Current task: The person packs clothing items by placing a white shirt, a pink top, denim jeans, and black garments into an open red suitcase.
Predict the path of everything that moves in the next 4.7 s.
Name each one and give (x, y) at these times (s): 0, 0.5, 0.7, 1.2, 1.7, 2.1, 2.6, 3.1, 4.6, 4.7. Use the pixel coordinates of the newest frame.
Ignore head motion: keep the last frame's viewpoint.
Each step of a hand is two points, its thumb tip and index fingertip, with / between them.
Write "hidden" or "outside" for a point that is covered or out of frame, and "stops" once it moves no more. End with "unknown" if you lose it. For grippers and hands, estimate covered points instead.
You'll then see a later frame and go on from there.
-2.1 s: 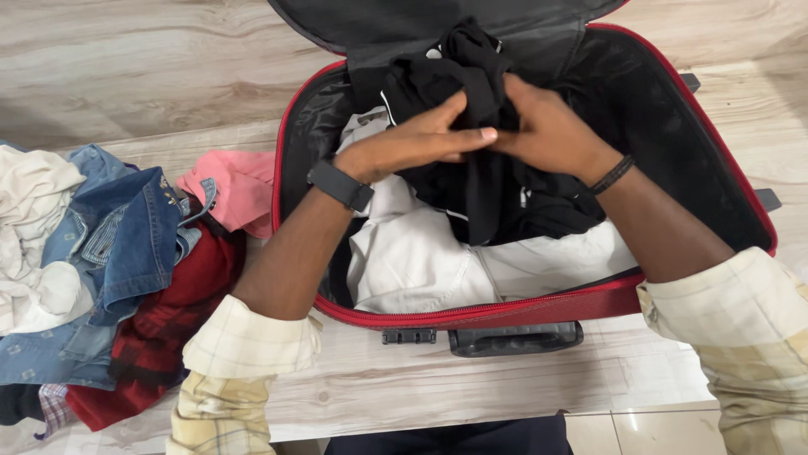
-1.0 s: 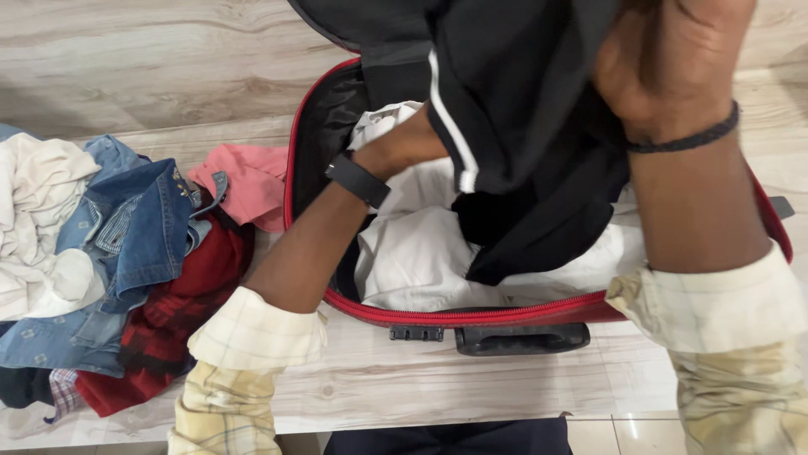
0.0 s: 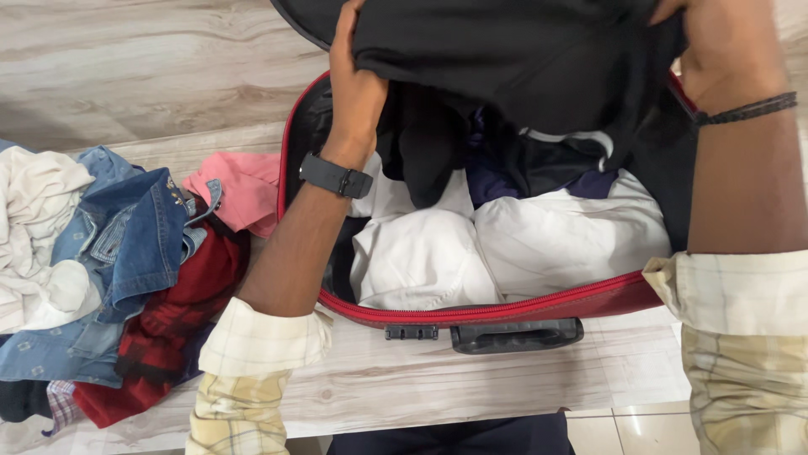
black garment with white stripes: (505, 70) (450, 98) (449, 96) (446, 123) (475, 111) (438, 89) (120, 156) (50, 230) (72, 250) (72, 250)
left hand: (388, 47)/outside (389, 47)/outside (382, 46)/outside (402, 23)/outside (471, 107)/outside (429, 110)/outside (132, 189)/(85, 67) (106, 263)/(63, 199) (434, 178)/(436, 166) (434, 177)/(437, 166)
right hand: (684, 29)/(671, 7) (542, 94)/(543, 57) (524, 75)/(508, 7) (466, 147)/(449, 88) (494, 37)/(480, 25) (448, 34)/(440, 37) (199, 159)/(172, 41) (155, 300)/(90, 237) (529, 189)/(538, 126) (530, 188)/(535, 127)

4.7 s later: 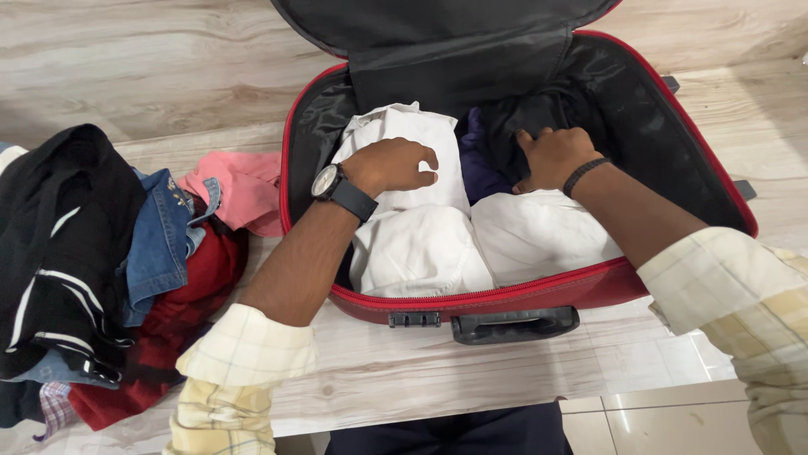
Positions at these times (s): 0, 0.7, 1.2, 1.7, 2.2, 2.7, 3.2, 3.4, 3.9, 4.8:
black T-shirt with white ROYAL print: (540, 126) (495, 120) (452, 177) (450, 136) (430, 139) (462, 169) (423, 110) (418, 124) (472, 119) (472, 144)
left hand: (428, 181)/(430, 170) (433, 159)/(434, 118) (433, 132)/(433, 119) (375, 58)/(374, 43) (364, 40)/(392, 32) (461, 140)/(445, 54) (355, 56)/(342, 16) (332, 57)/(287, 9) (436, 132)/(414, 114) (444, 96)/(453, 89)
right hand: (520, 192)/(523, 133) (534, 100)/(525, 88) (490, 131)/(485, 138) (523, 88)/(524, 86) (444, 188)/(451, 167) (490, 107)/(492, 110) (492, 181)/(474, 148) (493, 125)/(484, 112) (586, 35)/(511, 42) (499, 102)/(513, 54)

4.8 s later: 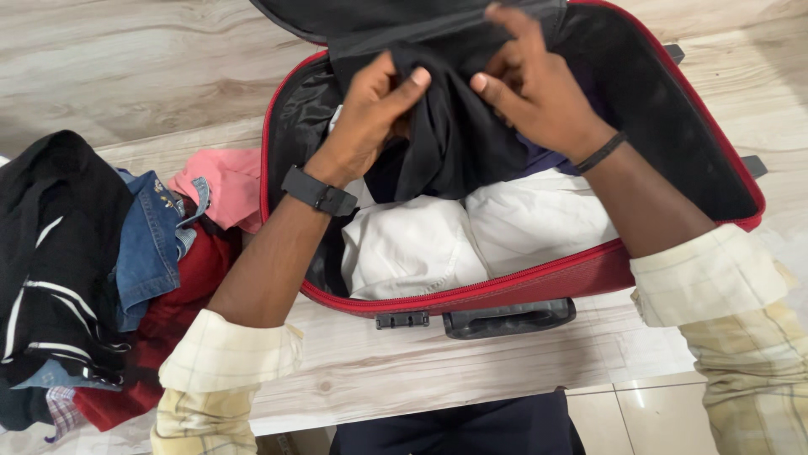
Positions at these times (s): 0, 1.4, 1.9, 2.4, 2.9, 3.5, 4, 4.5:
black T-shirt with white ROYAL print: (452, 126) (423, 96) (428, 88) (437, 95) (437, 85) (511, 140) (477, 128) (475, 151)
left hand: (420, 76)/(431, 69) (383, 52)/(389, 28) (419, 90)/(419, 37) (328, 32)/(307, 19) (273, 30)/(249, 6) (330, 24)/(334, 14) (351, 72)/(339, 38) (385, 120)/(370, 115)
right hand: (480, 80)/(493, 27) (438, 174)/(453, 143) (436, 149)/(460, 127) (594, 9)/(595, 22) (557, 56)/(548, 16) (660, 118)/(595, 80) (567, 77)/(549, 49) (565, 104)/(531, 72)

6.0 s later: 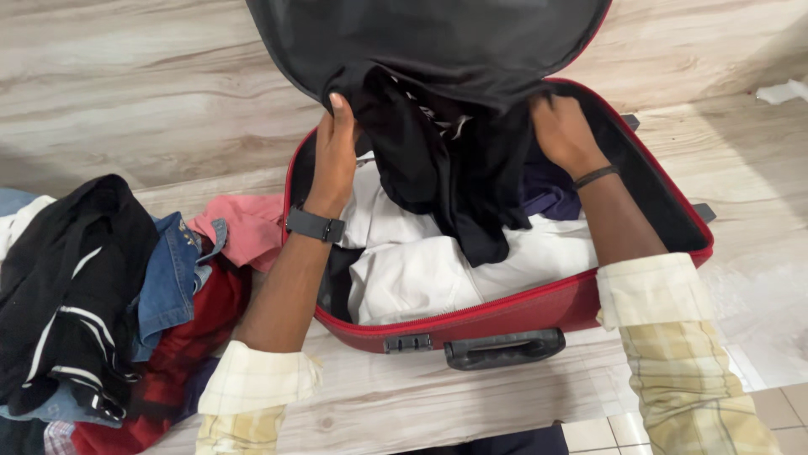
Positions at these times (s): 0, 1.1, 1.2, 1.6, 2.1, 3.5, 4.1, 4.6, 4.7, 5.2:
black T-shirt with white ROYAL print: (448, 152) (466, 107) (468, 152) (460, 174) (440, 179) (440, 185) (476, 126) (460, 110) (471, 114) (488, 112)
left hand: (337, 97)/(368, 107) (339, 114)/(311, 56) (357, 129)/(346, 100) (388, 180)/(359, 167) (356, 121)/(372, 131) (428, 151)/(448, 130) (471, 192)/(434, 92) (462, 188)/(467, 168) (452, 173)/(465, 161) (415, 129)/(411, 64)
right hand: (540, 83)/(525, 101) (586, 84)/(608, 36) (577, 83)/(587, 63) (558, 120)/(566, 114) (535, 125)/(529, 137) (465, 175)/(459, 138) (517, 85)/(508, 49) unknown

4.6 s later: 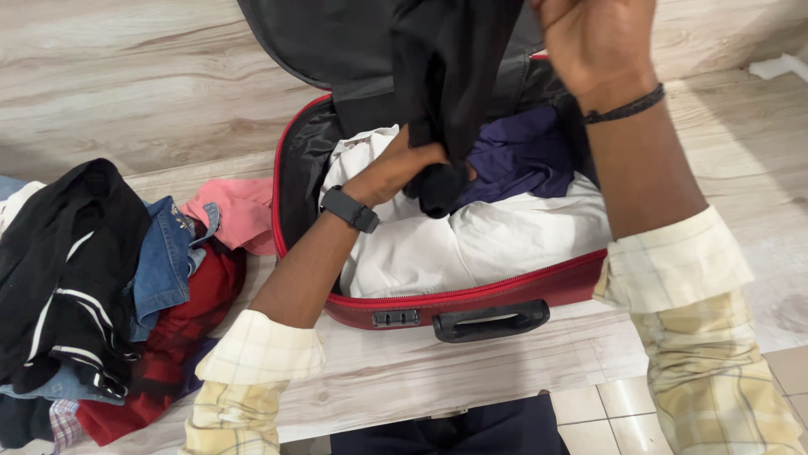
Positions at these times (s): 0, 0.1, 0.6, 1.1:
black T-shirt with white ROYAL print: (452, 82) (464, 86) (482, 84) (419, 151)
left hand: (455, 165)/(461, 144) (445, 149)/(459, 136) (406, 104)/(401, 32) (380, 74)/(377, 30)

